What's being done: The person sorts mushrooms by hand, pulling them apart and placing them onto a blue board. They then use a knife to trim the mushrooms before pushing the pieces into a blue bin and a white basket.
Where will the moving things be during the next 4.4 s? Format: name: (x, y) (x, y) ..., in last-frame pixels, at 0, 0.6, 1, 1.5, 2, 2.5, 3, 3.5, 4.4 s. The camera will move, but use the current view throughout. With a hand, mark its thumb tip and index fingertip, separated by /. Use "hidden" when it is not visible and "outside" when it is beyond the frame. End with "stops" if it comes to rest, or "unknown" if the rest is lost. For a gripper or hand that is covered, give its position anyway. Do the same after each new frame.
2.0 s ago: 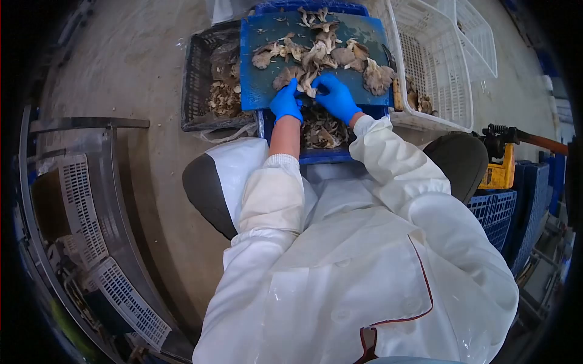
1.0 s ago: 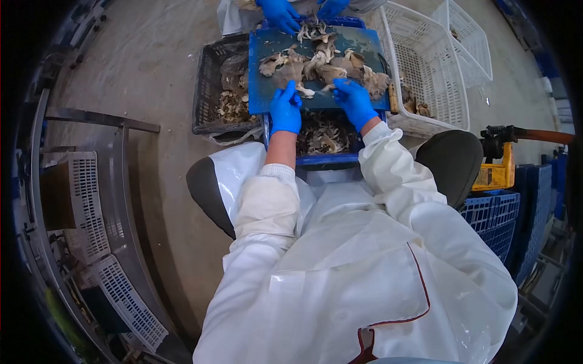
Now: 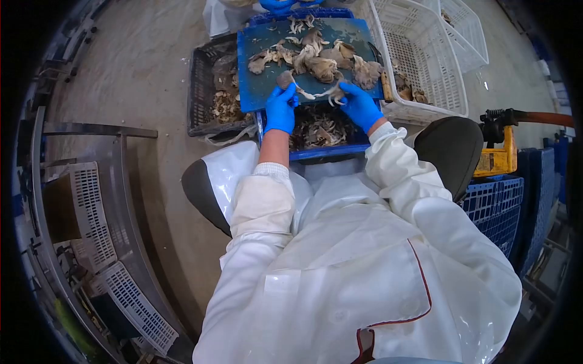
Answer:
grey oyster mushroom with white stem: (287, 81) (286, 79) (286, 79) (287, 83) (293, 99) (320, 97) (337, 101) hidden hidden
thick grey-brown oyster mushroom: (322, 68) (322, 68) (322, 68) (322, 68) (322, 68) (322, 68) (322, 68) (319, 66) (280, 72)
left hand: (291, 85)/(293, 83) (310, 94)/(311, 99) (296, 103)/(283, 104) (292, 90)/(284, 82) (297, 111)/(293, 107) (319, 110)/(321, 106) (283, 85)/(284, 87) (283, 82)/(286, 81) (293, 72)/(274, 68)
right hand: (345, 85)/(340, 84) (333, 88)/(328, 89) (341, 110)/(344, 110) (327, 102)/(326, 93) (335, 107)/(334, 102) (320, 105)/(320, 99) (335, 109)/(336, 104) (327, 64)/(331, 56) (330, 79)/(327, 77)

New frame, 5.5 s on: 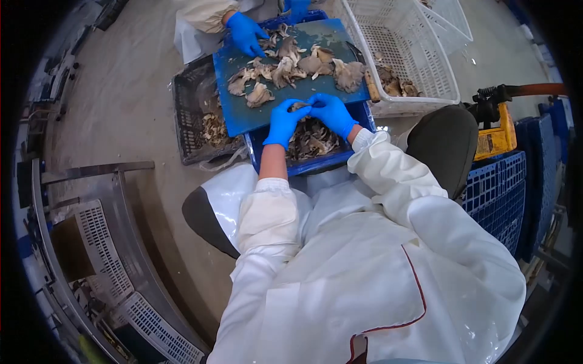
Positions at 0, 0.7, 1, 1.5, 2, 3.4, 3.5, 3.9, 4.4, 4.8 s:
thick grey-brown oyster mushroom: (260, 95) (260, 95) (261, 94) (272, 93) (275, 101) (267, 97) stops
left hand: (304, 105)/(302, 105) (294, 112)/(296, 110) (258, 102)/(252, 95) (270, 96)/(266, 89) (265, 95)/(262, 90) (295, 113)/(295, 111) (288, 109)/(288, 109) (270, 97)/(271, 99) (300, 98)/(297, 96) (288, 104)/(286, 100)
right hand: (307, 110)/(308, 105) (307, 121)/(301, 114) (313, 129)/(308, 124) (284, 95)/(278, 78) (308, 85)/(305, 82) (321, 108)/(317, 100) (319, 90)/(316, 84) (327, 67)/(324, 62) (303, 95)/(300, 87) (321, 115)/(318, 107)

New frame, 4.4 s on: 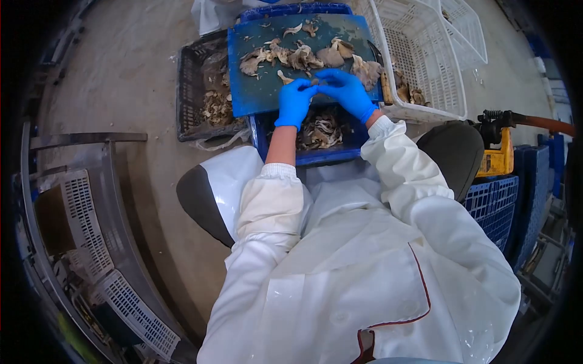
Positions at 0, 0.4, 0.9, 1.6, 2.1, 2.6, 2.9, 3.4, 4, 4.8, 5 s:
thick grey-brown oyster mushroom: (285, 79) (285, 79) (285, 79) (285, 79) (285, 79) (285, 79) (285, 79) (285, 79) (285, 79) (286, 82) (296, 85)
small flat grey oyster mushroom: (330, 57) (330, 57) (325, 53) (328, 90) (313, 94) (319, 97) (309, 98) (317, 94) (326, 111) hidden hidden
left hand: (318, 88)/(315, 85) (304, 92)/(302, 88) (310, 93)/(307, 96) (302, 80)/(306, 84) (301, 82)/(302, 82) (312, 87)/(313, 89) (303, 86)/(304, 83) (294, 84)/(291, 72) (328, 105)/(326, 102) (285, 90)/(280, 92) (303, 91)/(301, 90)
right hand: (322, 86)/(320, 77) (334, 108)/(332, 101) (329, 57)/(331, 46) (337, 89)/(334, 90) (338, 95)/(335, 96) (329, 94)/(327, 94) (341, 94)/(340, 94) (349, 91)/(343, 91) (332, 111)/(329, 100) (298, 86)/(299, 82) (306, 91)/(306, 91)

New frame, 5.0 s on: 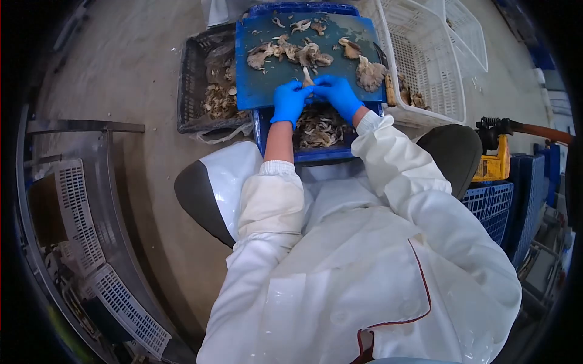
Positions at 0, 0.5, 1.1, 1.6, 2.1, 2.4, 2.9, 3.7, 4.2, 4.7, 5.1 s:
fan-shaped grey oyster mushroom: (371, 74) (370, 72) (329, 76) (319, 80) (321, 81) (320, 82) (320, 82) (313, 77) (307, 77) (314, 80) (314, 80)
left hand: (311, 87)/(308, 87) (309, 111)/(302, 106) (320, 86)/(316, 75) (301, 81)/(292, 74) (309, 77)/(308, 75) (315, 83)/(317, 80) (310, 107)/(311, 102) (303, 89)/(303, 82) (293, 91)/(292, 78) (304, 75)/(308, 77) (326, 91)/(323, 86)
right hand: (314, 87)/(313, 88) (370, 78)/(369, 73) (338, 83)/(336, 75) (340, 87)/(341, 67) (339, 95)/(340, 81) (344, 91)/(342, 79) (342, 111)/(339, 110) (320, 85)/(328, 80) (349, 86)/(351, 80) (356, 99)/(353, 93) (347, 106)/(349, 102)

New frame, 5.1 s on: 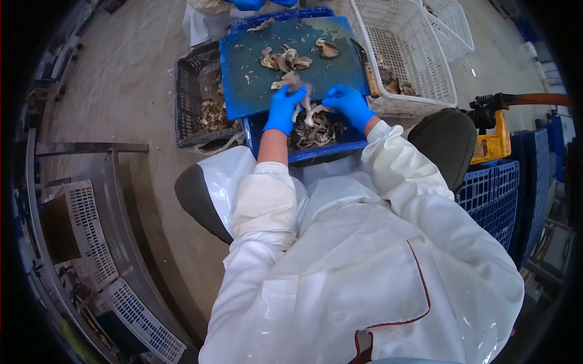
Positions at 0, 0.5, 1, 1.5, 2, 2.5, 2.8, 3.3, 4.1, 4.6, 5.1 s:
fan-shaped grey oyster mushroom: (289, 81) (289, 81) (289, 81) (289, 81) (289, 81) (284, 85) (294, 82) (320, 86) (322, 97) (316, 112) hidden
left hand: (303, 91)/(301, 86) (310, 91)/(306, 87) (268, 83)/(276, 81) (270, 86)/(280, 83) (298, 97)/(298, 100) (284, 97)/(283, 97) (297, 95)/(290, 91) (289, 90)/(291, 88) (326, 111)/(323, 111) (299, 133)/(294, 124) (345, 148)/(343, 146)
right hand: (325, 102)/(327, 97) (314, 99)/(314, 93) (352, 84)/(347, 83) (350, 94)/(344, 92) (329, 99)/(326, 99) (296, 84)/(295, 79) (302, 85)/(303, 83) (327, 89)/(327, 90) (332, 108)/(329, 104) (344, 130)/(339, 121) (349, 162)/(346, 158)

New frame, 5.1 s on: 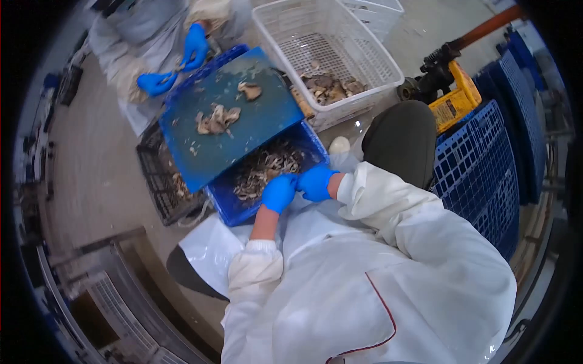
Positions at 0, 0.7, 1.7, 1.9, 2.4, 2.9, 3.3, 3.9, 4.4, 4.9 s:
large broad oyster mushroom cap: hidden (341, 77) (337, 88) (346, 66) (403, 65) (400, 67) (393, 69) (350, 68) (259, 127) (259, 127)
right hand: (306, 194)/(302, 191) (353, 61)/(351, 60) (339, 80)/(338, 75) (352, 59)/(350, 62) (395, 49)/(389, 49) (379, 65)/(380, 61) (375, 67)/(376, 62) (346, 50)/(335, 52) (314, 56)/(315, 61) (315, 84)/(307, 83)

